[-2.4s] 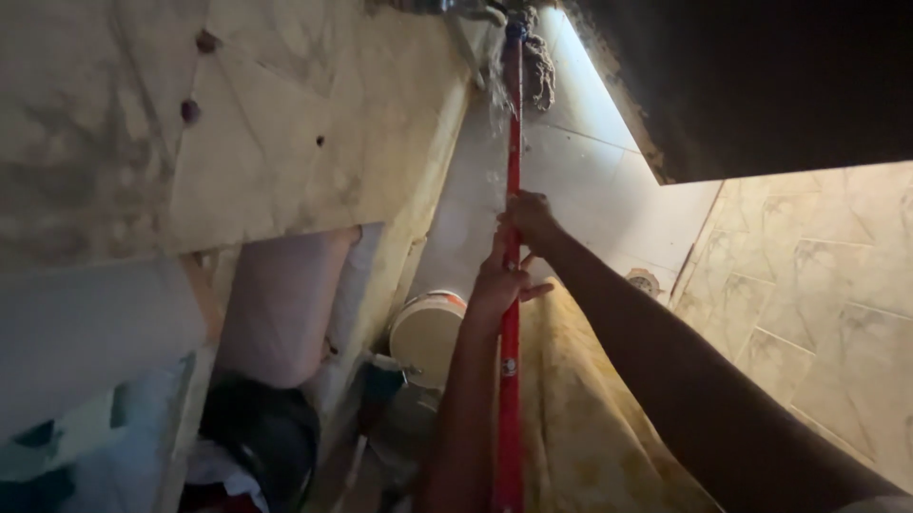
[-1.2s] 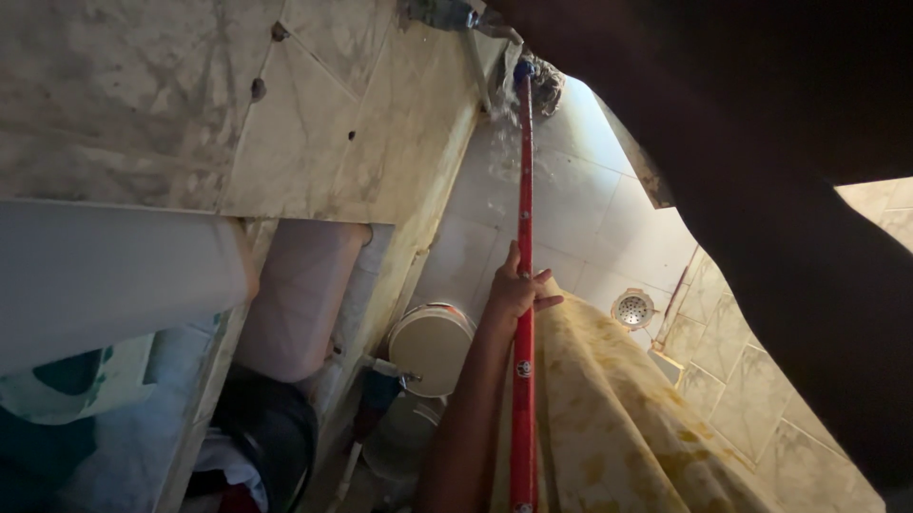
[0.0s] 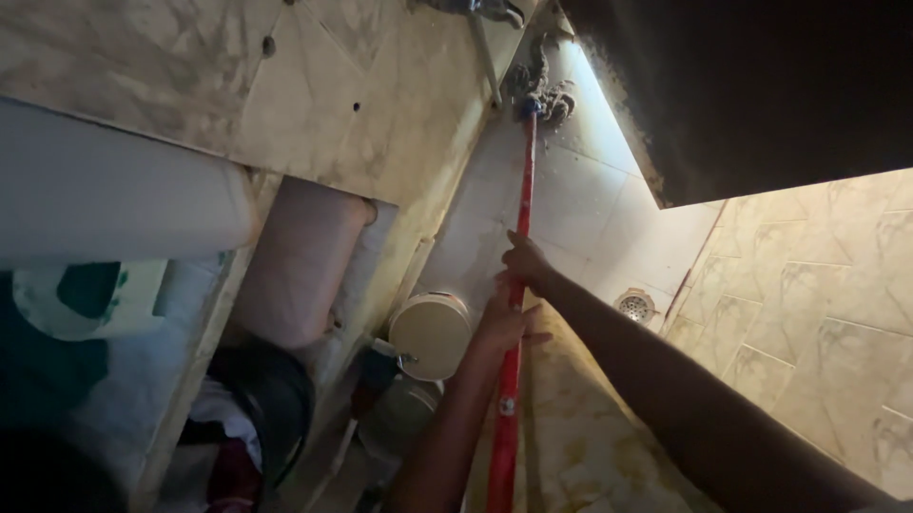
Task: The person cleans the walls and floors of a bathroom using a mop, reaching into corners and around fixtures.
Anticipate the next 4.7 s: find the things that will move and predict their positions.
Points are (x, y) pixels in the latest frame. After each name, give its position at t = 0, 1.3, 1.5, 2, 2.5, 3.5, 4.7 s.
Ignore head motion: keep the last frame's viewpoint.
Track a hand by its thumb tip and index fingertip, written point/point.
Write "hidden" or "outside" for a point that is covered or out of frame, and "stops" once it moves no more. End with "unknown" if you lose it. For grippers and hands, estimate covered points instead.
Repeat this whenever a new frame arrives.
red-handled string mop: (524, 221) (567, 232) (539, 236) (495, 244) (553, 248) (509, 247) (578, 252)
left hand: (533, 308)/(519, 269) (582, 284)/(576, 270) (549, 292)/(543, 274) (506, 310)/(503, 286) (572, 306)/(561, 293) (513, 318)/(514, 298) (586, 313)/(579, 295)
right hand: (505, 249)/(514, 226) (548, 247)/(554, 255) (520, 254)/(527, 256) (479, 260)/(490, 261) (541, 256)/(546, 258) (496, 268)/(508, 263) (557, 268)/(562, 273)

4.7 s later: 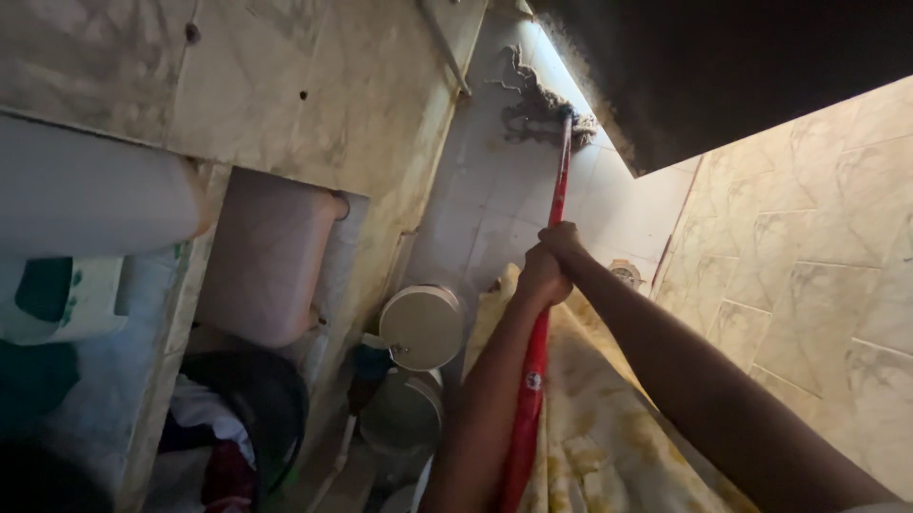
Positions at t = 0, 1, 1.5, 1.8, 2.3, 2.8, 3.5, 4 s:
red-handled string mop: (556, 214) (514, 205) (575, 202) (574, 205) (510, 195) (517, 200) (574, 199) (530, 200)
left hand: (569, 272)/(560, 255) (537, 254)/(523, 246) (594, 252)/(578, 236) (591, 256)/(575, 241) (521, 260)/(521, 240) (535, 260)/(520, 243) (592, 245)/(579, 233) (536, 266)/(534, 241)
right hand: (540, 235)/(545, 239) (501, 225)/(510, 228) (553, 224)/(558, 229) (555, 232)/(560, 234) (498, 219)/(505, 216) (503, 222)/(509, 225) (556, 231)/(561, 229) (514, 223)/(522, 224)

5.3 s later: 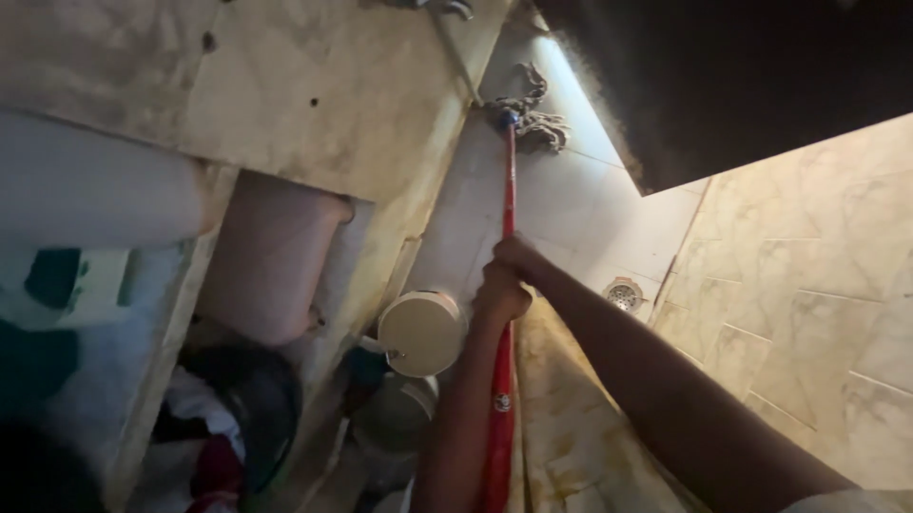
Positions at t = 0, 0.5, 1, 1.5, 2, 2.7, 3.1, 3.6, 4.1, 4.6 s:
red-handled string mop: (509, 225) (508, 224) (532, 222) (582, 229) (553, 213) (539, 206) (544, 187) (543, 161) (546, 149) (542, 167)
left hand: (522, 292)/(520, 273) (519, 292)/(515, 271) (550, 279)/(534, 264) (588, 292)/(575, 267) (548, 280)/(558, 263) (538, 270)/(545, 254) (547, 249)/(545, 227) (546, 219)/(537, 193) (548, 203)/(544, 180) (548, 228)/(529, 196)
right hand: (498, 262)/(503, 263) (494, 253)/(499, 254) (513, 255)/(518, 257) (560, 263)/(564, 262) (529, 238)/(537, 241) (518, 232)/(527, 230) (524, 215)/(532, 214) (523, 192)/(532, 191) (528, 181)/(538, 182) (525, 195)/(533, 196)

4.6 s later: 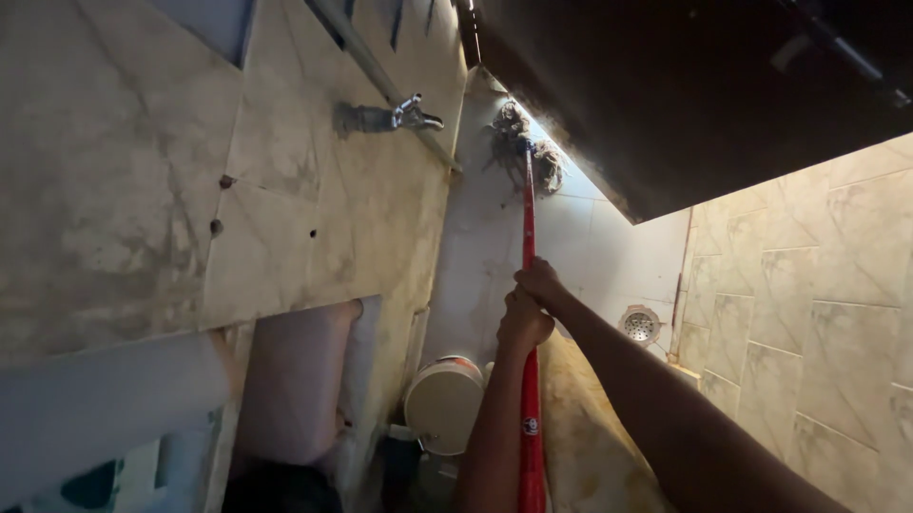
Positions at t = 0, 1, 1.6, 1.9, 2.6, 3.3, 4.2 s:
red-handled string mop: (528, 249) (508, 290) (551, 286) (591, 286) (545, 292) (557, 305) (577, 313)
dark brown door: (692, 93) (692, 93) (692, 93) (692, 93) (692, 93) (692, 93) (693, 160)
left hand: (547, 316)/(522, 284) (528, 365)/(526, 339) (577, 346)/(557, 336) (614, 349)/(589, 332) (552, 370)/(552, 344) (577, 368)/(555, 344) (581, 359)/(564, 335)
right hand: (517, 275)/(526, 272) (499, 321)/(508, 312) (537, 321)/(543, 315) (570, 320)/(577, 316) (525, 315)/(537, 309) (539, 319)/(544, 319) (643, 190)/(689, 161)

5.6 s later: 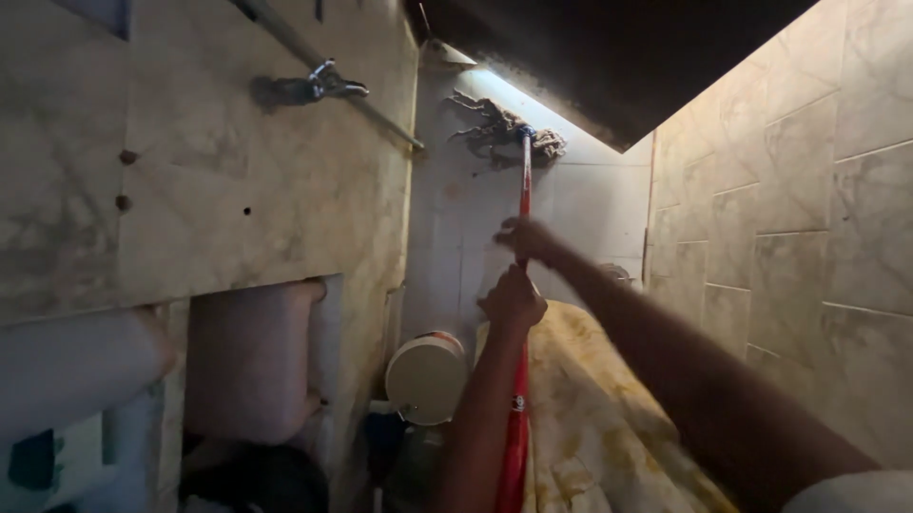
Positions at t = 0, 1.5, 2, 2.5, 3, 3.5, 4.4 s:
red-handled string mop: (524, 228) (601, 254) (476, 253) (477, 252) (544, 240) (616, 248) (444, 236)
left hand: (529, 289)/(516, 276) (600, 331)/(581, 284) (497, 328)/(477, 295) (497, 332)/(488, 303) (560, 318)/(540, 282) (623, 323)/(602, 282) (455, 313)/(439, 279)
right hand: (511, 250)/(496, 228) (585, 271)/(594, 273) (471, 285)/(480, 260) (470, 281)/(480, 264) (530, 262)/(536, 259) (597, 267)/(603, 271) (439, 268)/(451, 252)

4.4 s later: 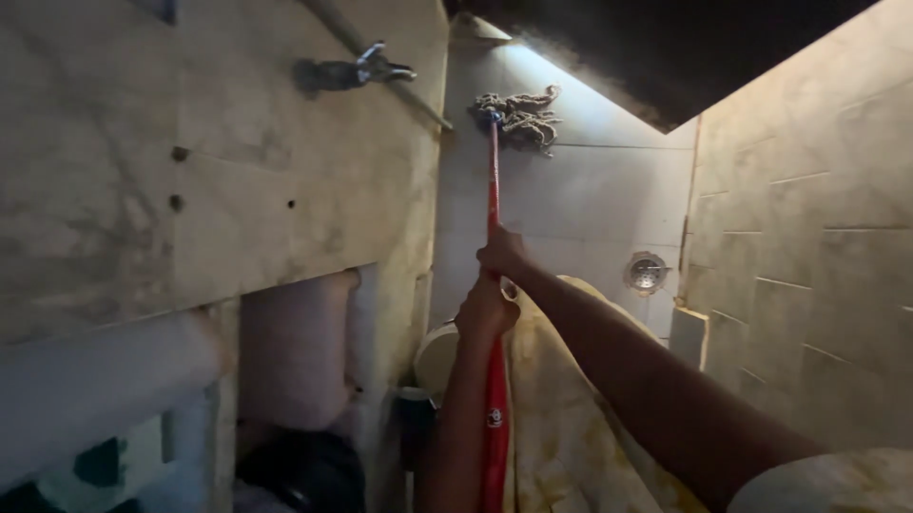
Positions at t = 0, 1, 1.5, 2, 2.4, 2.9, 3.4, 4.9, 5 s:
red-handled string mop: (494, 219) (537, 180) (606, 188) (509, 189) (488, 196) (586, 191) (574, 182) (483, 144) (486, 145)
left hand: (510, 298)/(492, 263) (550, 252)/(535, 225) (604, 261)/(589, 231) (525, 264)/(507, 230) (510, 260)/(493, 232) (590, 245)/(583, 235) (581, 255)/(566, 226) (502, 202)/(488, 177) (506, 204)/(491, 177)
right hand: (484, 253)/(495, 237) (526, 207)/(531, 206) (583, 216)/(593, 217) (495, 221)/(505, 204) (481, 231)/(487, 217) (573, 211)/(577, 217) (556, 215)/(567, 209) (482, 177)/(492, 165) (485, 177)/(495, 166)

